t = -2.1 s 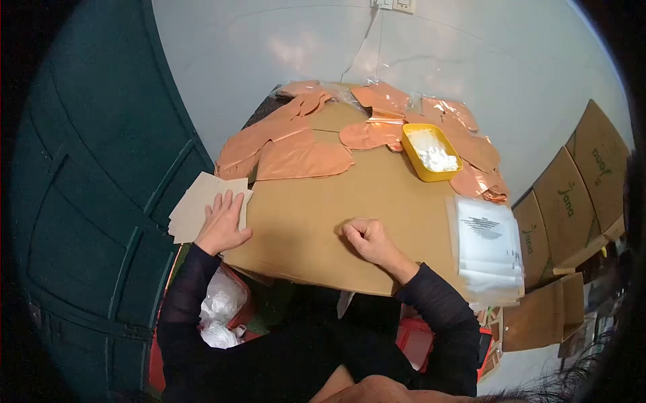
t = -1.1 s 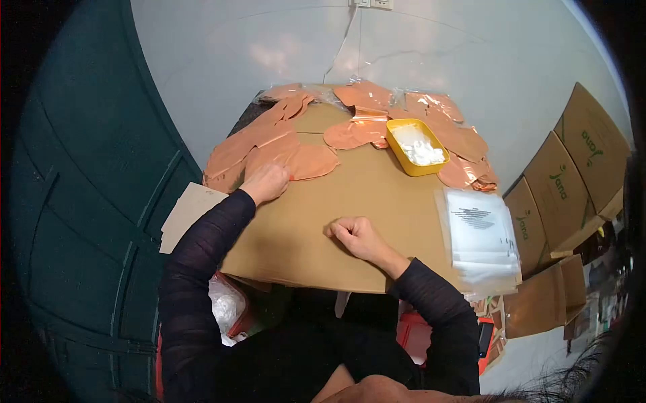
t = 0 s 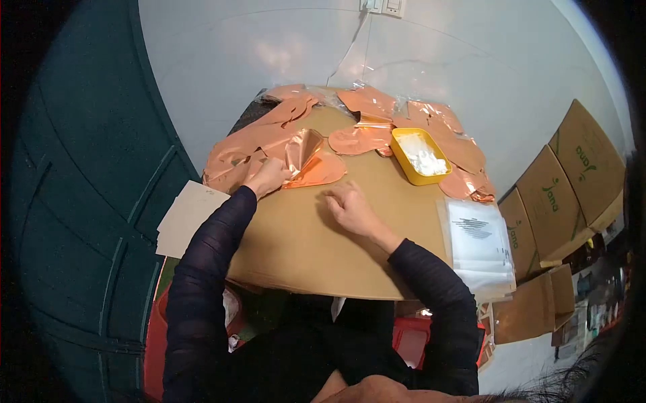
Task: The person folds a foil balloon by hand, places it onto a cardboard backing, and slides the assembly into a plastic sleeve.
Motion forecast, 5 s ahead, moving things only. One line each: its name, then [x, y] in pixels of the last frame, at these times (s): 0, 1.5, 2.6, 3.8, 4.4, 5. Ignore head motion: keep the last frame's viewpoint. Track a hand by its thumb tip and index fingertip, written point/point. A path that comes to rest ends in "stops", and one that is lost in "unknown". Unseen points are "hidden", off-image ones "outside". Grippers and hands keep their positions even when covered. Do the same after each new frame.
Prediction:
rose-gold foil letter A balloon: [271, 147] [254, 92] [302, 239] [327, 251] [343, 248] [339, 247]
left hand: [290, 175]/[283, 178] [247, 22]/[251, 17] [289, 185]/[282, 180] [333, 257]/[328, 219] [324, 197]/[323, 195] [244, 159]/[241, 152]
right hand: [329, 199]/[329, 200] [320, 182]/[329, 155] [360, 256]/[360, 249] [373, 281]/[378, 250] [377, 270]/[382, 241] [378, 267]/[382, 239]

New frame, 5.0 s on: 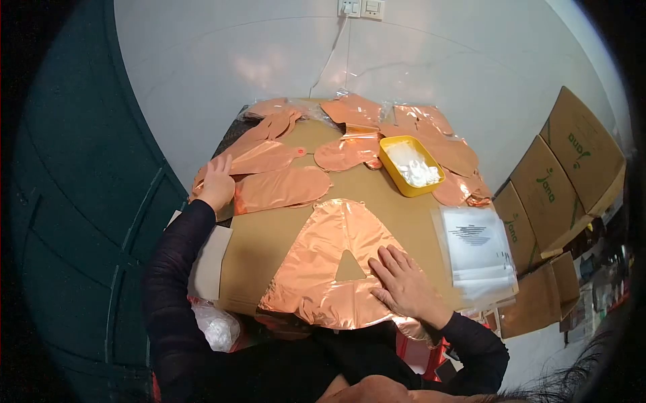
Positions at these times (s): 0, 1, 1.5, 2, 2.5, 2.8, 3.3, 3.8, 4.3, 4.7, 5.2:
rose-gold foil letter A balloon: [333, 270] [335, 265] [345, 259] [348, 260] [340, 260] stops
left hand: [229, 185]/[225, 176] [238, 147]/[236, 141] [297, 197]/[298, 185] [313, 193]/[304, 189] [312, 141]/[318, 143] [307, 149]/[315, 150] [307, 152]/[316, 155] [318, 157]/[323, 157] [323, 159]/[326, 156] stops
right hand: [375, 290]/[377, 261] [373, 286]/[375, 258] [387, 278]/[393, 250] [400, 289]/[399, 264] [370, 232]/[377, 231] [344, 193]/[343, 187] [333, 170]/[334, 167] [340, 158]/[341, 156] [338, 159]/[338, 157] [338, 160]/[337, 159] [337, 166]/[337, 162]

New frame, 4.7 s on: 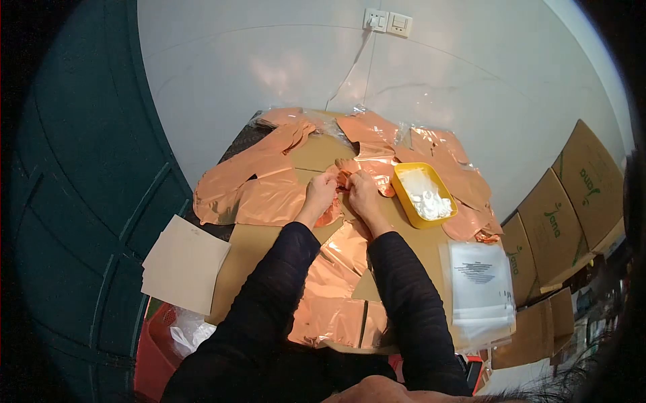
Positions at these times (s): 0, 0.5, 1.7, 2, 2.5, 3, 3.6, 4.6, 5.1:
rose-gold foil letter T balloon: [373, 158] [373, 158] [374, 157] [374, 156] [374, 156] [375, 156] [374, 155] [375, 132] [376, 123]
right hand: [349, 182]/[348, 181] [348, 188]/[348, 184] [343, 186]/[353, 186] [346, 179]/[355, 186] [353, 176]/[359, 183] [350, 183]/[352, 177] [354, 181]/[351, 169] [397, 125]/[396, 107] [399, 115]/[398, 99]

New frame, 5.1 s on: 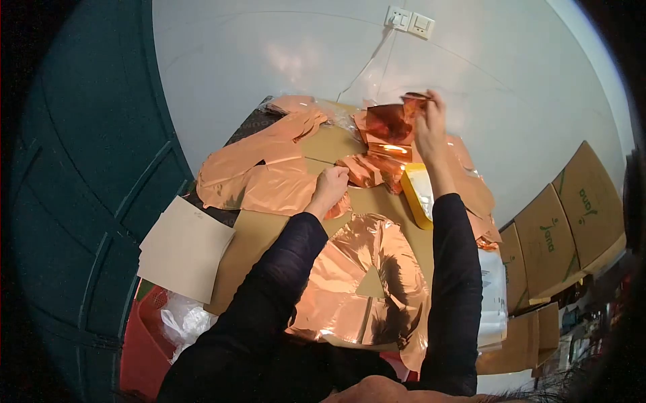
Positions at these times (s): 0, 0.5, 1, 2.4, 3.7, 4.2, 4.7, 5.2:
rose-gold foil letter T balloon: [392, 121] [392, 126] [401, 124] [380, 226] [476, 347] [426, 288] [364, 299] [370, 300]
left hand: [345, 172]/[347, 175] [344, 175]/[347, 176] [345, 173]/[349, 177] [376, 192]/[372, 182] [379, 370]/[383, 362] [298, 331]/[306, 328] [286, 314]/[286, 317] [289, 306]/[288, 309]
right hand: [419, 116]/[419, 100] [423, 112]/[420, 96] [435, 111]/[434, 95] [375, 290]/[373, 267] [549, 329]/[537, 311] [489, 234]/[478, 235] [420, 314]/[426, 292] [413, 338]/[424, 316]

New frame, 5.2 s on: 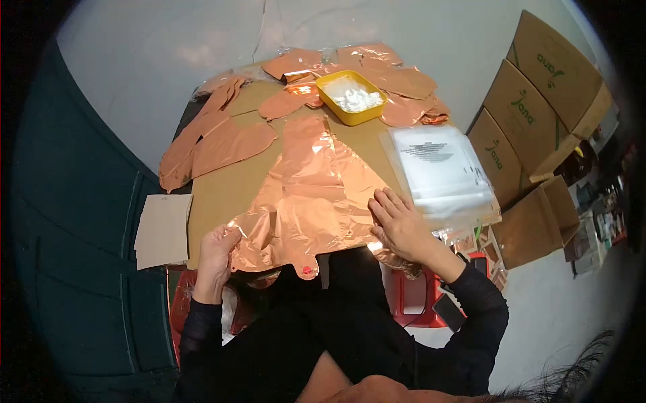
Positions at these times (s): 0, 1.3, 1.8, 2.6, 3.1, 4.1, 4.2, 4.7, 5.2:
left hand: [239, 231]/[239, 234] [226, 237]/[226, 237] [228, 235]/[228, 235] [230, 241]/[231, 240] stops
right hand: [375, 228]/[375, 201] [370, 221]/[371, 196] [370, 220]/[371, 194] [369, 220]/[371, 195] [369, 220]/[371, 195] [367, 216]/[369, 190] stops

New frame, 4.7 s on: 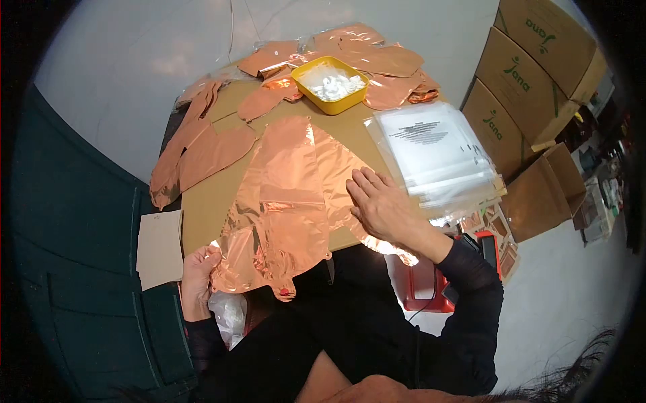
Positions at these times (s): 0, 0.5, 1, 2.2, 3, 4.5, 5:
rose-gold foil letter T balloon: [286, 204] [287, 203] [291, 191] stops
rose-gold foil letter balloon with small hole: [388, 62] [388, 62] [388, 62] [389, 57] [385, 63] [310, 239] [271, 211]
left hand: [219, 251]/[219, 252] [218, 253]/[219, 254] [210, 223]/[206, 219] [289, 210]/[289, 178] [288, 208]/[289, 180] [275, 256]/[280, 252] [242, 246]/[240, 255]
right hand: [354, 209]/[354, 182] [355, 209]/[354, 182] [354, 209]/[353, 180] [381, 74]/[383, 72] [375, 46]/[380, 52] [315, 131]/[306, 139] [307, 137]/[304, 144]

